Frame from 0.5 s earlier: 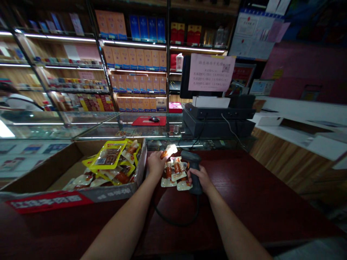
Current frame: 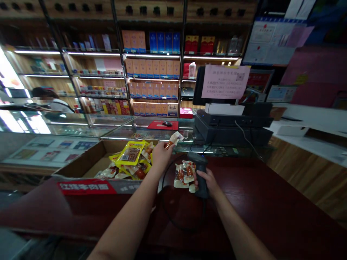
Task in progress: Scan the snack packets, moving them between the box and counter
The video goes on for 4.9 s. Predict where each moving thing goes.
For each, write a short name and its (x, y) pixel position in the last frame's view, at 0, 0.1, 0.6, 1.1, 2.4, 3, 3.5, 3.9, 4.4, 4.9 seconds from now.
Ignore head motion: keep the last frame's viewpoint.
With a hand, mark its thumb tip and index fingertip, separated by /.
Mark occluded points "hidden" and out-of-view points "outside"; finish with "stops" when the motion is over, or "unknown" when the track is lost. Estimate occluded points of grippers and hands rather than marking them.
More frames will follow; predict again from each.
dark grey barcode scanner: (201, 174) (196, 174) (173, 174) (181, 174) (212, 179) (213, 179) (210, 179) (184, 177) (170, 181) (204, 177)
white and brown snack packet: (172, 141) (162, 138) (134, 142) hidden hidden hidden hidden hidden hidden hidden
white and brown snack packet: (188, 172) (188, 172) hidden hidden (183, 160) (181, 158) (180, 156) (151, 145) (143, 159) (143, 159)
left hand: (172, 145)/(168, 146) (162, 143)/(158, 145) (136, 146)/(128, 149) (146, 147)/(143, 144) (177, 161)/(177, 162) (175, 160)/(175, 161) (173, 158)/(173, 158) (141, 152)/(141, 150) (122, 160)/(112, 152) (155, 156)/(156, 149)
right hand: (196, 170)/(196, 174) (191, 170)/(190, 172) (167, 170)/(164, 166) (176, 173)/(174, 169) (207, 176)/(205, 175) (207, 175)/(207, 176) (205, 175)/(205, 176) (178, 173)/(177, 171) (163, 175)/(162, 172) (198, 173)/(197, 171)

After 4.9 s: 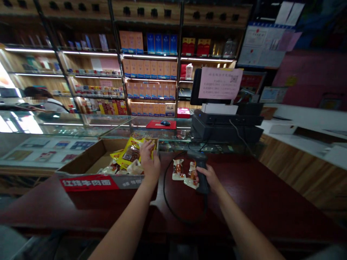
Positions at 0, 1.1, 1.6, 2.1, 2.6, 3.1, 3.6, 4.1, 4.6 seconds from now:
dark grey barcode scanner: (201, 170) (215, 175) (214, 175) (212, 175) (181, 164) (172, 165) (203, 172) (206, 175) (207, 175)
white and brown snack packet: (192, 175) (189, 164) (186, 162) (184, 160) (150, 145) (141, 154) (140, 158) stops
white and brown snack packet: (178, 170) (178, 170) (178, 170) (178, 170) (178, 170) (178, 170) (179, 164) (176, 158) (176, 158)
left hand: (156, 152)/(157, 146) (191, 169)/(188, 165) (188, 166)/(184, 162) (187, 164)/(184, 160) (153, 147)/(148, 144) (140, 149)/(136, 145) (181, 166)/(176, 163) (177, 165)/(173, 161) (178, 165)/(172, 161)
right hand: (196, 167)/(195, 165) (211, 172)/(208, 168) (210, 173)/(208, 171) (208, 172)/(205, 169) (176, 160)/(173, 158) (167, 161)/(165, 158) (198, 169)/(196, 166) (201, 171)/(200, 169) (203, 172)/(201, 170)

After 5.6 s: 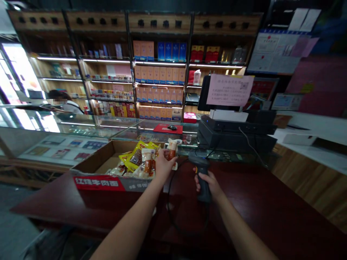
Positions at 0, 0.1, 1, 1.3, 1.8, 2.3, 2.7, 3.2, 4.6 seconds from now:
dark grey barcode scanner: (203, 177) (198, 176) (192, 178) (209, 186) (211, 184) (210, 184) (210, 184) (209, 184) (190, 192)
white and brown snack packet: (171, 153) (160, 152) (154, 162) stops
yellow-edged flat snack packet: (137, 157) (137, 157) (137, 157) (137, 157) (137, 157) (137, 157) (137, 157) (134, 155) (171, 166)
left hand: (175, 158)/(168, 152) (165, 156)/(158, 148) (169, 169)/(171, 167) (189, 189)/(188, 180) (185, 188)/(186, 185) (162, 171)/(161, 156) (156, 171)/(158, 155) (132, 154)/(126, 154) (168, 168)/(170, 167)
right hand: (199, 173)/(195, 170) (194, 171)/(190, 168) (188, 175)/(185, 171) (204, 181)/(202, 179) (207, 179)/(204, 178) (206, 180)/(203, 179) (206, 180)/(203, 179) (205, 180)/(203, 179) (183, 190)/(185, 189)

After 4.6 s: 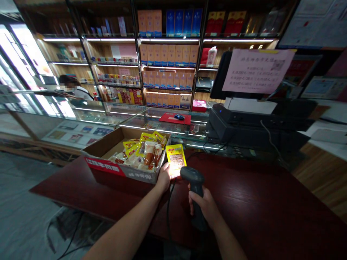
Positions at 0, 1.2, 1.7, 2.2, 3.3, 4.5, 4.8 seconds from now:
dark grey barcode scanner: (196, 194) (249, 198) (213, 192) (196, 191) (202, 191) (249, 195) (228, 191)
white and brown snack packet: (150, 155) (150, 155) (150, 148) (136, 143) (173, 171) (210, 159) (208, 159)
yellow-edged flat snack packet: (176, 160) hidden (212, 164) stops
right hand: (189, 191)/(190, 189) (239, 188)/(238, 186) (205, 185)/(204, 181) (188, 185)/(188, 182) (192, 185)/(194, 182) (240, 186)/(238, 182) (219, 184)/(218, 181)

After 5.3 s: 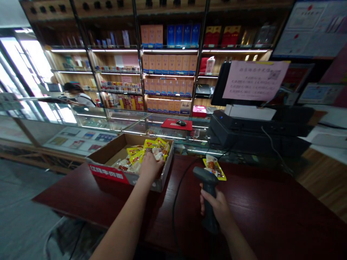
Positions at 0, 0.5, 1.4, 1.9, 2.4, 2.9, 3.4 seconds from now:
dark grey barcode scanner: (208, 195) (208, 193) (205, 182) (222, 180) (246, 186) (229, 182) (205, 180)
white and brown snack packet: (158, 156) (174, 160) (181, 173) (187, 173) (208, 166) (199, 168) (199, 168)
left hand: (162, 160)/(156, 158) (166, 153)/(165, 156) (177, 165)/(176, 166) (181, 164)/(180, 165) (203, 156)/(201, 153) (192, 155)/(191, 152) (159, 156)/(153, 158)
right hand: (200, 188)/(201, 186) (201, 187)/(200, 182) (198, 175)/(199, 176) (215, 176)/(216, 175) (239, 179)/(238, 177) (222, 177)/(223, 177) (199, 176)/(201, 179)

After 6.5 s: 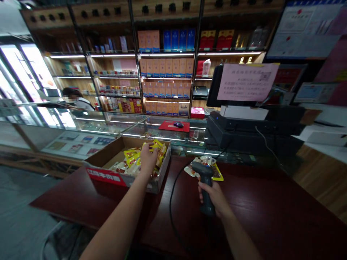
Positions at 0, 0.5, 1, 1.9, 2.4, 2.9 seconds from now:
dark grey barcode scanner: (205, 186) (192, 186) (202, 186) (202, 197) (250, 200) (262, 206)
yellow-edged flat snack packet: (149, 151) (149, 153) (180, 163) (179, 166) (212, 166) (230, 173)
left hand: (156, 148)/(154, 144) (143, 150)/(143, 151) (175, 161)/(173, 163) (175, 165)/(173, 167) (206, 162)/(203, 165) unknown
right hand: (198, 181)/(199, 180) (184, 181)/(186, 179) (194, 181)/(197, 183) (194, 192)/(196, 191) (238, 191)/(239, 189) (249, 196)/(251, 196)

